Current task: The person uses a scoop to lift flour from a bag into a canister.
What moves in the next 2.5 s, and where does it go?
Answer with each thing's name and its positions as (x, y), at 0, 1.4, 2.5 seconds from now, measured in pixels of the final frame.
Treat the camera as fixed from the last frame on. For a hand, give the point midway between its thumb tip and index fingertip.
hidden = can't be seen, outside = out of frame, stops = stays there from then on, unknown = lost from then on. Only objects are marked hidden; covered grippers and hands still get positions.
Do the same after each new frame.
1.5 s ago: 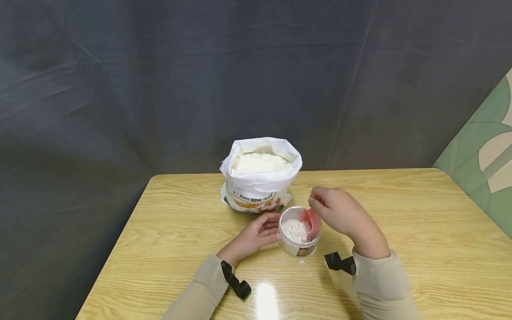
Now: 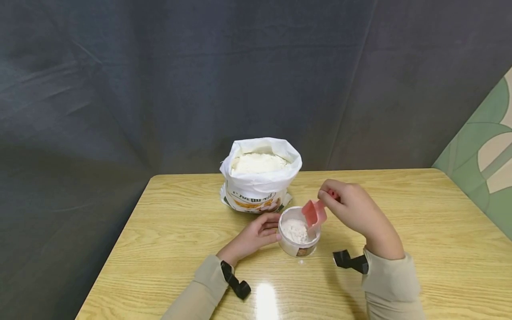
pink plastic scoop: (317, 210) (323, 179) (293, 156)
right hand: (326, 198) (358, 167) (312, 145)

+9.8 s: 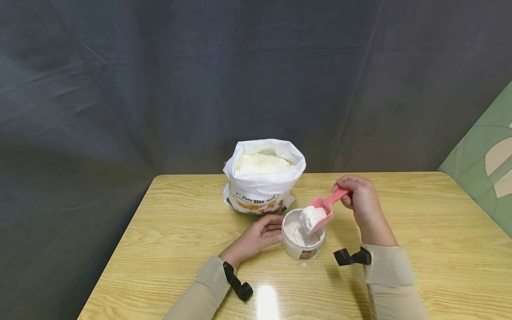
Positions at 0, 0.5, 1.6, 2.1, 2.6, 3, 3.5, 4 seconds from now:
pink plastic scoop: (323, 209) (322, 213) (323, 213) (324, 211) (326, 201) (326, 193) (320, 186) (320, 171)
right hand: (343, 184) (337, 188) (338, 187) (343, 184) (352, 177) (360, 173) (358, 172) (361, 160)

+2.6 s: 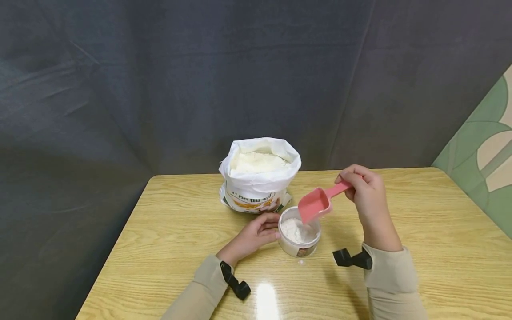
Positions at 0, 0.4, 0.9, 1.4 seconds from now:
pink plastic scoop: (322, 199) (322, 191) (315, 184) (315, 169)
right hand: (347, 175) (354, 170) (353, 169) (355, 157)

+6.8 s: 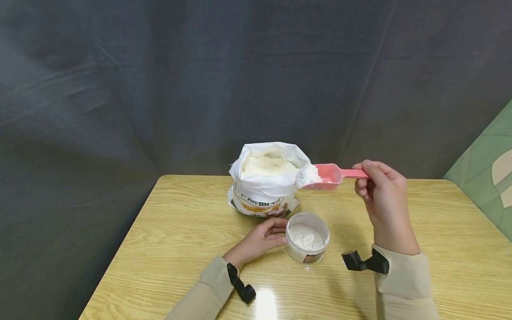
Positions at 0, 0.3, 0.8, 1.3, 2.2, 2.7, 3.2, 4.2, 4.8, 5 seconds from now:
pink plastic scoop: (332, 175) (335, 186) (333, 203) (324, 217) (319, 224) (322, 221) (324, 219) (324, 215) (327, 200) (322, 193)
right hand: (364, 162) (367, 172) (358, 183) (340, 194) (323, 207) (324, 205) (326, 204) (338, 198) (358, 183) (358, 178)

